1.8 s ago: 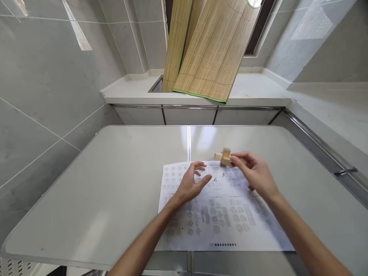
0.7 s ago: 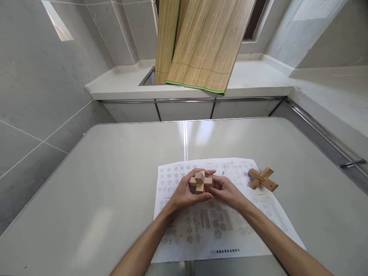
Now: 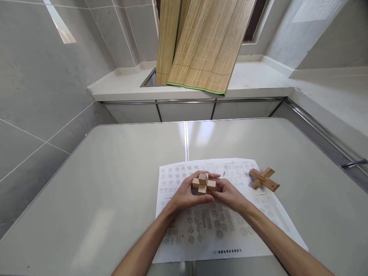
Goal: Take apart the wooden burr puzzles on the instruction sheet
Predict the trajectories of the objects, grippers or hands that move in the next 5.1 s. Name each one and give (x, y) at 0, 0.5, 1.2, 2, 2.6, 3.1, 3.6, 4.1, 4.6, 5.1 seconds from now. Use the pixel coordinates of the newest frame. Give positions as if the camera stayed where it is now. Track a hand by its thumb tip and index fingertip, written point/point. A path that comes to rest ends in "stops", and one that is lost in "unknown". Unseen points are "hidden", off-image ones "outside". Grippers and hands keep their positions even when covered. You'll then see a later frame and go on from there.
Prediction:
small light wooden burr puzzle: (203, 183) (202, 180) (201, 181) (198, 176) (202, 180) (201, 183) (201, 179) (196, 176) (196, 177) (198, 181)
left hand: (216, 201)/(216, 179) (217, 196)/(209, 169) (216, 196)/(208, 168) (211, 183)/(199, 164) (210, 186)/(205, 170) (209, 184)/(205, 169) (211, 189)/(204, 169) (199, 180)/(193, 163) (202, 185)/(194, 168) (209, 191)/(204, 167)
right hand: (204, 192)/(199, 192) (204, 190)/(203, 184) (207, 179)/(200, 174) (205, 181)/(204, 179) (209, 181)/(208, 180) (208, 189)/(206, 185) (209, 176)/(210, 173) (207, 177)/(210, 177) (207, 178)/(209, 179) (206, 179)/(205, 181)

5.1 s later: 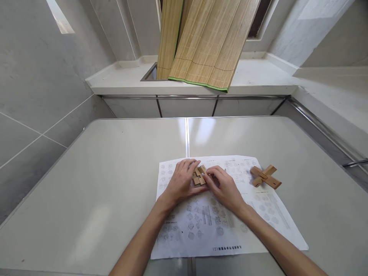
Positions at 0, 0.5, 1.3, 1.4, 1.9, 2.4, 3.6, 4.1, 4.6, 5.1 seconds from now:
small light wooden burr puzzle: (199, 176) (195, 174) (176, 162) (177, 164) (178, 164) (172, 167) stops
brown wooden cross puzzle: (265, 176) (265, 176) (267, 175) (267, 176) (253, 165) (219, 173) (207, 173) stops
left hand: (209, 187)/(204, 163) (201, 177)/(199, 156) (181, 161)/(177, 157) (182, 162)/(179, 157) (185, 163)/(181, 159) (201, 174)/(199, 162) (217, 193)/(207, 160) (216, 191)/(204, 159) (207, 176)/(205, 160) (203, 171)/(206, 163)
right hand: (206, 175)/(205, 177) (210, 170)/(208, 175) (263, 160)/(249, 162) (262, 160)/(250, 162) (230, 162)/(226, 164) (213, 175)/(210, 185) (216, 173)/(214, 173) (216, 173)/(214, 174) (216, 173)/(215, 173) (213, 176)/(214, 173)

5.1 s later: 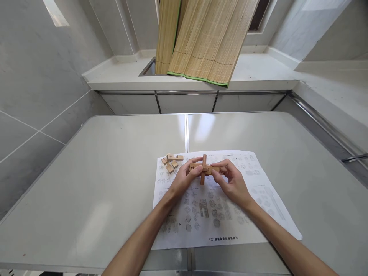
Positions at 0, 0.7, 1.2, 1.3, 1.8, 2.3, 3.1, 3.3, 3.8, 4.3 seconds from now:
brown wooden cross puzzle: (205, 169) (204, 166) (203, 166) (205, 168) (203, 166) (201, 167) (203, 167) (208, 168) (219, 176) (218, 176)
left hand: (202, 166)/(205, 159) (211, 178)/(203, 154) (216, 186)/(202, 156) (218, 189)/(203, 156) (215, 184)/(198, 154) (205, 170)/(197, 152) (209, 180)/(197, 151) (211, 182)/(199, 152) (219, 180)/(212, 171) (210, 173)/(212, 169)
right hand: (212, 171)/(213, 168) (215, 170)/(212, 164) (216, 163)/(212, 158) (220, 160)/(211, 154) (222, 158)/(218, 153) (201, 180)/(204, 161) (213, 168)/(212, 172) (217, 165)/(215, 172) (219, 163)/(215, 170) (216, 163)/(215, 163)

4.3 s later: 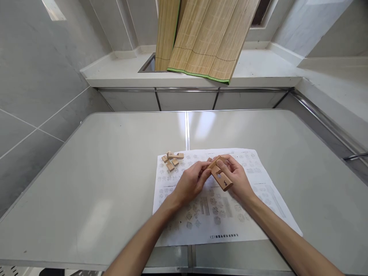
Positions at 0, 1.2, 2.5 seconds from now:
brown wooden cross puzzle: (219, 173) (208, 169) (208, 169)
left hand: (211, 171)/(213, 167) (212, 167)/(206, 159) (210, 167)/(204, 153)

